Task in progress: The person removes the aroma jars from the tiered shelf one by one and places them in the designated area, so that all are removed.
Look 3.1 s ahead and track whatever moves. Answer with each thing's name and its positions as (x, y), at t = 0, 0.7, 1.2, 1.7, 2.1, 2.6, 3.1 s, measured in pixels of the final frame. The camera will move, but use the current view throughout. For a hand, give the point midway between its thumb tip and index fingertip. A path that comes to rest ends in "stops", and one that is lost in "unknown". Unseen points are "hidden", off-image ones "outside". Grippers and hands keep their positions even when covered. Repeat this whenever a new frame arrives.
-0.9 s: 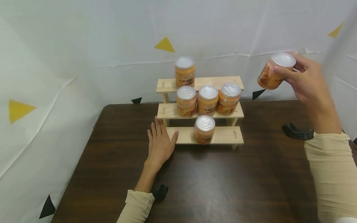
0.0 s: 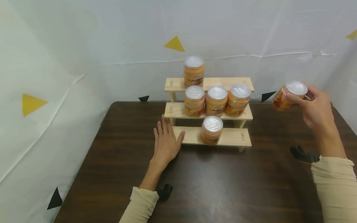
orange aroma jar with silver lid: (289, 96) (277, 114) (275, 116) (272, 117) stops
right hand: (283, 90) (273, 108) (273, 109) (279, 100) (282, 76) (255, 62) (228, 61)

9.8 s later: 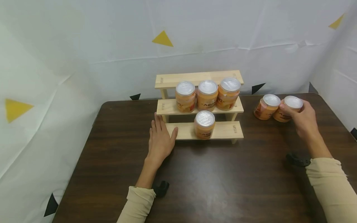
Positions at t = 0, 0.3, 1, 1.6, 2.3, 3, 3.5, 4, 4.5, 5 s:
orange aroma jar with silver lid: (228, 94) (228, 94) (228, 94) (228, 94) (228, 94) (228, 94) (228, 94) (237, 93) (254, 94) (275, 97)
right hand: (283, 101) (295, 85) (266, 82) (242, 86) (233, 87) (224, 88) (224, 87) (233, 87) (249, 88) (269, 92)

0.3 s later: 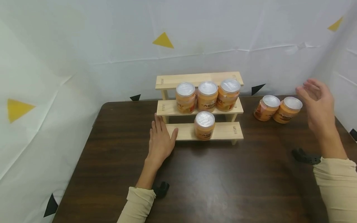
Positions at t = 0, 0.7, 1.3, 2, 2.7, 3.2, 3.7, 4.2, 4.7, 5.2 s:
orange aroma jar with silver lid: (228, 95) (228, 95) (228, 95) (228, 95) (228, 95) (228, 95) (237, 94) (254, 95) (275, 98) (286, 107)
right hand: (295, 86) (266, 83) (242, 87) (232, 88) (224, 88) (224, 88) (232, 88) (249, 89) (268, 93) (280, 101)

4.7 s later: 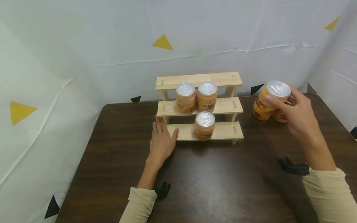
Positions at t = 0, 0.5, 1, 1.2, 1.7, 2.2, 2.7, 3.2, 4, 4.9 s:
orange aroma jar with silver lid: (273, 97) (285, 106) (283, 116) (282, 117) (277, 122) (273, 124) stops
right hand: (267, 93) (278, 100) (278, 109) (277, 111) (272, 115) (267, 117) (270, 115) (270, 105) (231, 92) (208, 89)

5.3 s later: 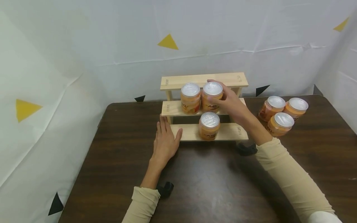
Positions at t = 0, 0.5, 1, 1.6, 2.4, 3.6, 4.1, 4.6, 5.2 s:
orange aroma jar with silver lid: (211, 97) (212, 97) (217, 98) (239, 98) (292, 103) (328, 122) (314, 127) (311, 128) (309, 128)
right hand: (207, 90) (206, 91) (211, 93) (233, 92) (282, 97) (319, 114) (306, 118) unknown

